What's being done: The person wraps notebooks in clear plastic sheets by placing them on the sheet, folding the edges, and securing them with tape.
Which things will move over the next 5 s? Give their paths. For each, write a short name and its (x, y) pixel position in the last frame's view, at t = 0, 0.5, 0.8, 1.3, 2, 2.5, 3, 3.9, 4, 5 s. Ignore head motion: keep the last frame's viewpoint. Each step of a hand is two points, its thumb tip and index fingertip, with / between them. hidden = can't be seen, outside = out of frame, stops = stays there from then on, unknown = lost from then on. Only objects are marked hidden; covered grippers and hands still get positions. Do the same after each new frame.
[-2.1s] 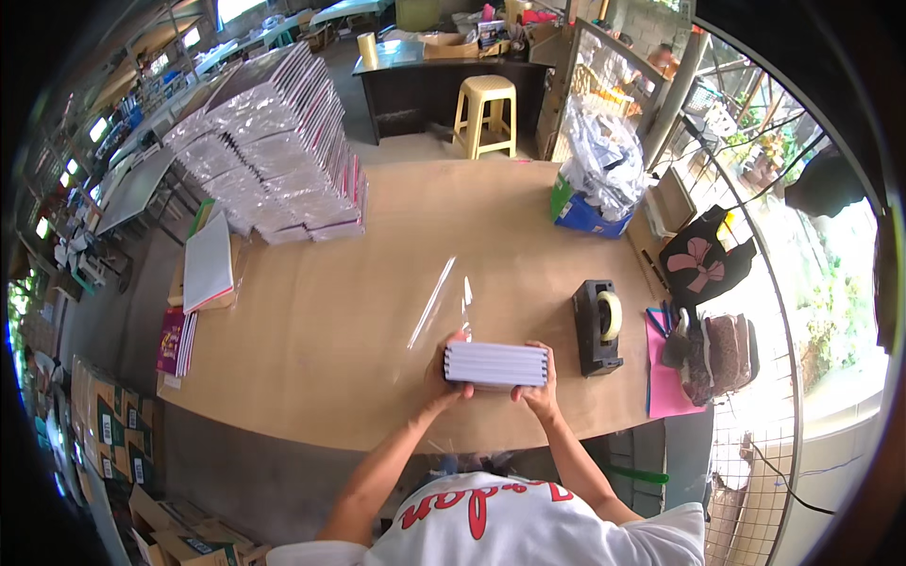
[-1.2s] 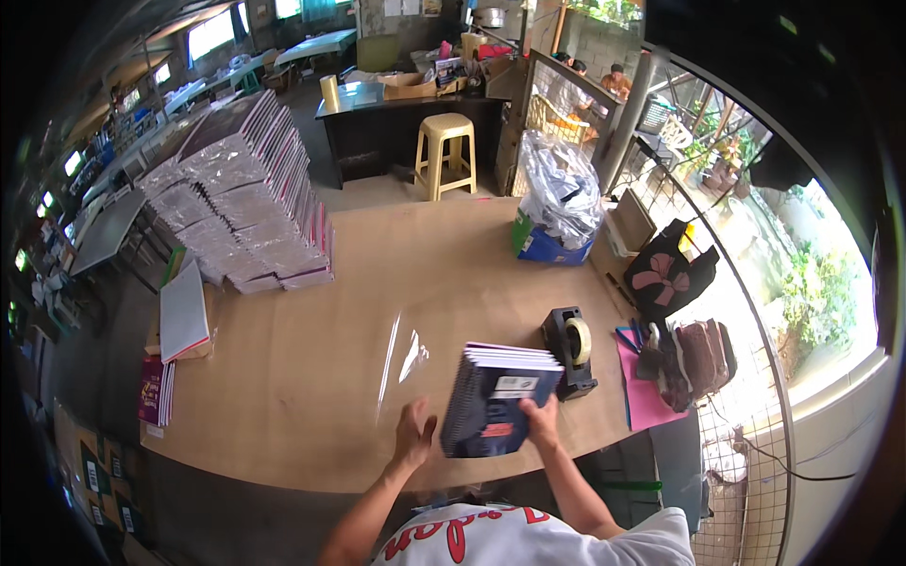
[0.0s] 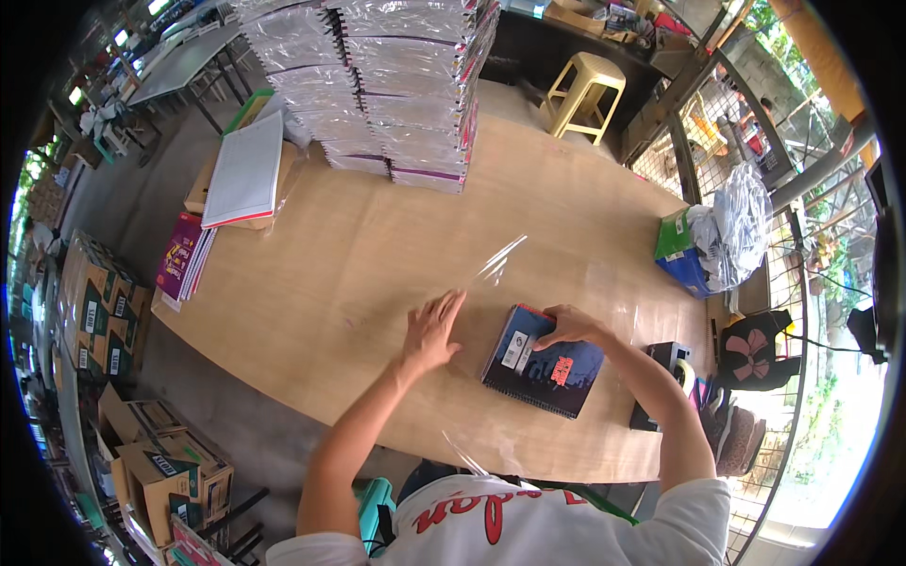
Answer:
clear plastic sheet: (531, 361) (533, 368) (536, 366) (534, 368) (534, 362) (542, 367) (545, 378) (550, 347) (551, 344) (543, 347)
left hand: (461, 350)/(462, 295) (447, 418)/(438, 389) (467, 359)/(458, 354) (468, 340)/(467, 342) (475, 343)/(463, 336) (487, 383)/(486, 377) (499, 433)/(507, 419) (448, 290)/(454, 280) (493, 328)/(494, 309) (529, 443)/(552, 414)
right hand: (536, 350)/(541, 328) (545, 331)/(559, 300) (596, 379)/(602, 375) (594, 381)/(594, 381) (607, 368)/(578, 380) (618, 391)/(604, 390) (544, 462)/(556, 434) (621, 383)/(621, 384) (620, 383)/(620, 386) (579, 285)/(582, 288)

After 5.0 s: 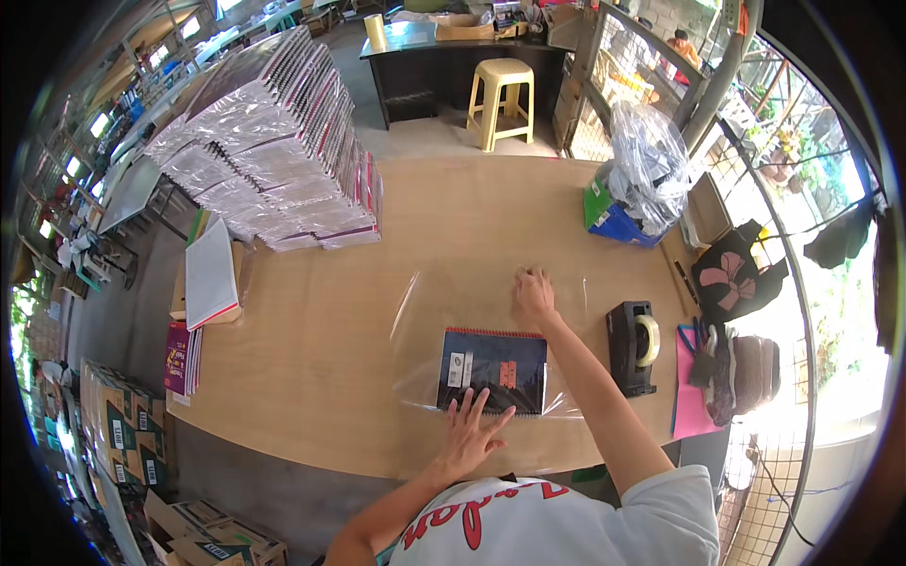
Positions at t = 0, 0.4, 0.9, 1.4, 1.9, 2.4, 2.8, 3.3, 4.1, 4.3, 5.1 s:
clear plastic sheet: (490, 351) (488, 349) (490, 365) (487, 370) (487, 370) (481, 372) (482, 364) (482, 365) (494, 373) stops
left hand: (506, 443)/(516, 410) (506, 442)/(514, 411) (489, 352)/(477, 353) (472, 349)/(481, 366) (507, 399)/(503, 380) (508, 425)/(516, 387) (508, 398)/(510, 380) (514, 389)/(498, 365) (470, 411)/(495, 388) (471, 413)/(497, 392) (464, 416)/(496, 391)
right hand: (513, 283)/(519, 284) (514, 272)/(514, 266) (510, 366)/(505, 363) (582, 386)/(585, 370) (508, 368)/(501, 362) (510, 366)/(501, 361) (508, 376)/(504, 375) (498, 376)/(500, 375) (541, 418)/(550, 393) (584, 390)/(601, 375) (648, 370)/(646, 376)

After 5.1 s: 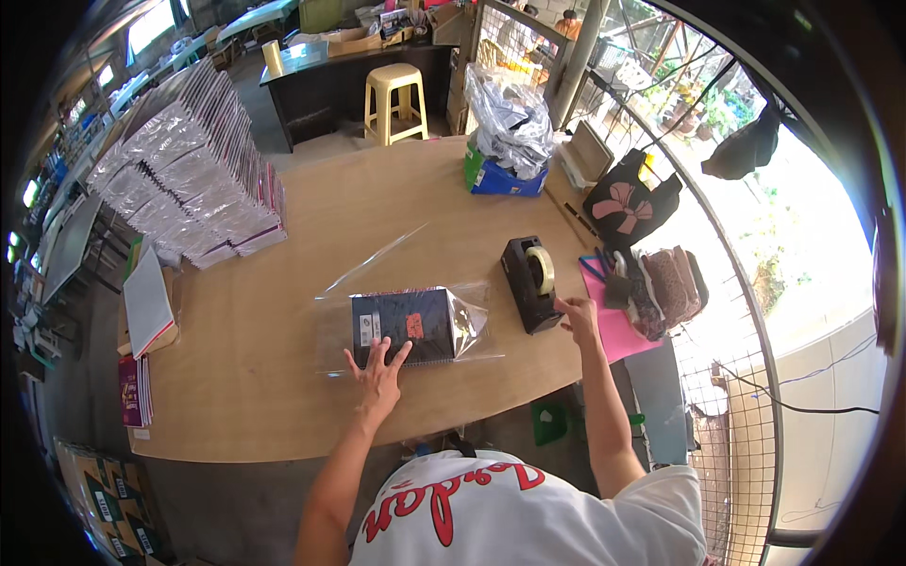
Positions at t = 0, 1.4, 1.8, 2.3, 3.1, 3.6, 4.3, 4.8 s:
left hand: (386, 378)/(408, 345) (389, 378)/(387, 366) (408, 374)/(355, 342) (401, 357)/(338, 346) (389, 399)/(394, 342) (382, 407)/(412, 348) (398, 401)/(404, 331) (392, 401)/(404, 336)
right hand: (555, 300)/(556, 307) (388, 318)/(384, 281) (428, 347)/(433, 294) (393, 354)/(377, 312) (461, 313)/(448, 305) (411, 332)/(404, 325) (402, 321)/(409, 262) (508, 375)/(503, 371)

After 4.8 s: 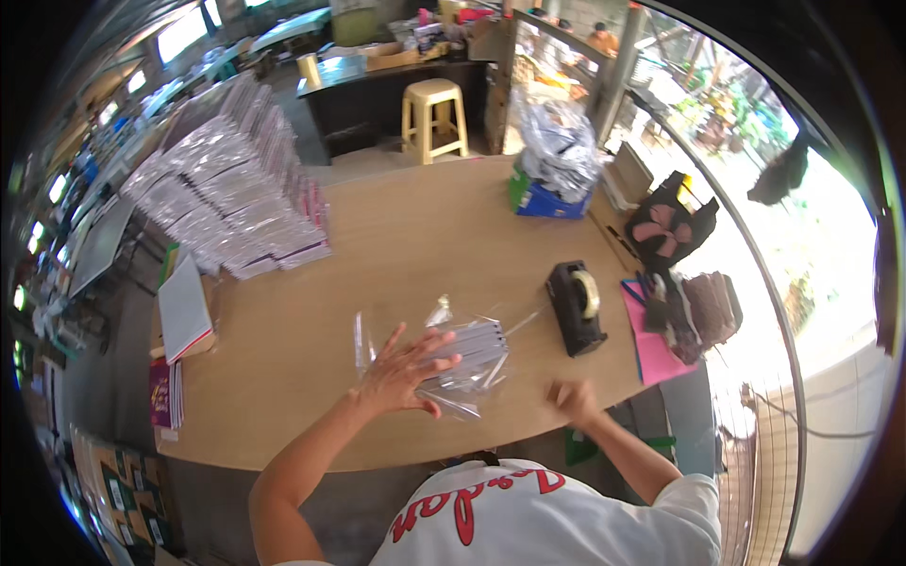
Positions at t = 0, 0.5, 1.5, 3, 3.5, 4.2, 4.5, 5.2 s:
stack of dark blue spiral notebooks: (460, 352) (458, 353) (460, 357) (459, 350) (462, 351) (465, 344) (465, 346) (492, 356)
clear plastic sheet: (460, 359) (458, 361) (460, 360) (459, 353) (458, 357) (463, 353) (462, 353) (492, 356)
left hand: (440, 420)/(457, 358) (433, 420)/(453, 359) (469, 347)/(457, 303) (445, 355)/(440, 344) (445, 361)/(448, 330) (457, 367)/(461, 321) (457, 366)/(461, 321) (454, 376)/(432, 325)
right hand: (552, 397)/(548, 393) (601, 339)/(600, 347) (512, 363)/(499, 320) (478, 342)/(466, 298) (479, 377)/(467, 374) (599, 334)/(603, 339) (571, 360)/(568, 361) (507, 391)/(485, 369)

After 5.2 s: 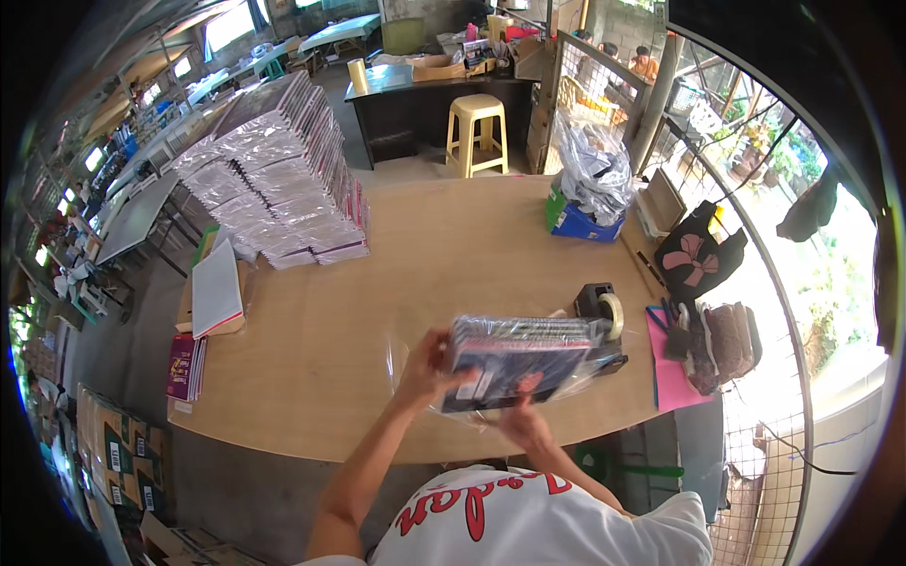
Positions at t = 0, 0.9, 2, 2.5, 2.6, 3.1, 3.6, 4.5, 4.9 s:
clear plastic sheet: (515, 365) (499, 368) (504, 370) (502, 368) (502, 369) (500, 370) (496, 374) (499, 367) (503, 366)
left hand: (477, 378)/(461, 329) (490, 351)/(481, 326) (501, 426)/(497, 363) (477, 430)/(507, 376) (473, 432)/(507, 378) (466, 432)/(510, 378) (461, 431)/(512, 380) (476, 416)/(499, 375) (472, 412)/(497, 366)
right hand: (525, 401)/(507, 379) (549, 391)/(547, 383) (570, 385)/(539, 357) (550, 356)/(542, 351) (544, 357)/(537, 352) (525, 360)/(525, 354) (503, 361)/(487, 345) (495, 338)/(521, 279) (548, 422)/(544, 404)

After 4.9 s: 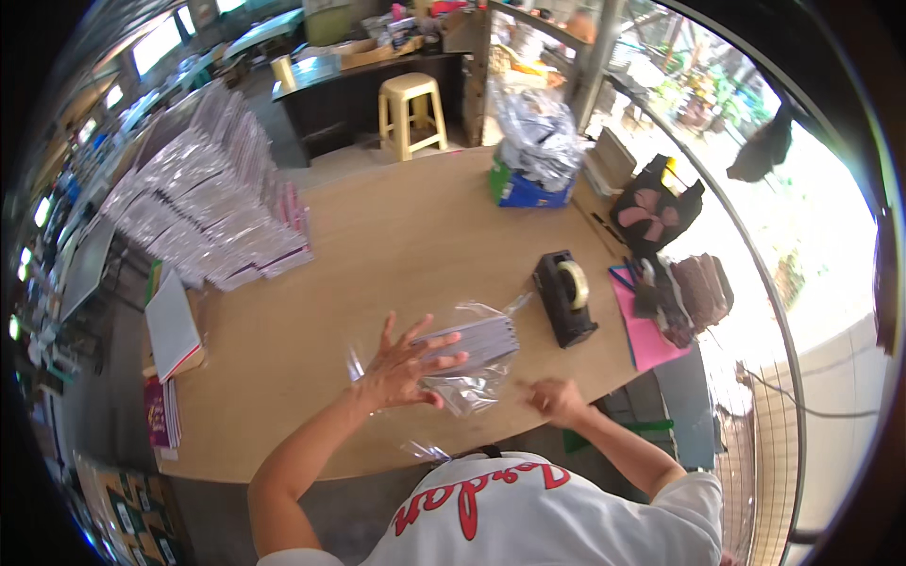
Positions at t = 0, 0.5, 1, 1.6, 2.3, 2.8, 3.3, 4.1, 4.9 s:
clear plastic sheet: (469, 358) (466, 360) (461, 357) (468, 355) (464, 350) (465, 358) (467, 357) (467, 358) (462, 341)
left hand: (446, 411)/(462, 358) (440, 411)/(457, 358) (440, 409)/(463, 358) (476, 352)/(465, 308) (480, 402)/(495, 391) (510, 373)/(524, 348) (405, 240)/(385, 211) (464, 395)/(437, 354) (446, 348)/(428, 353)
right hand: (526, 403)/(518, 385) (589, 326)/(593, 331) (483, 337)/(506, 265) (504, 366)/(489, 336) (546, 318)/(547, 291) (494, 361)/(488, 335) (526, 373)/(538, 341) (508, 380)/(528, 328) (487, 331)/(494, 325)

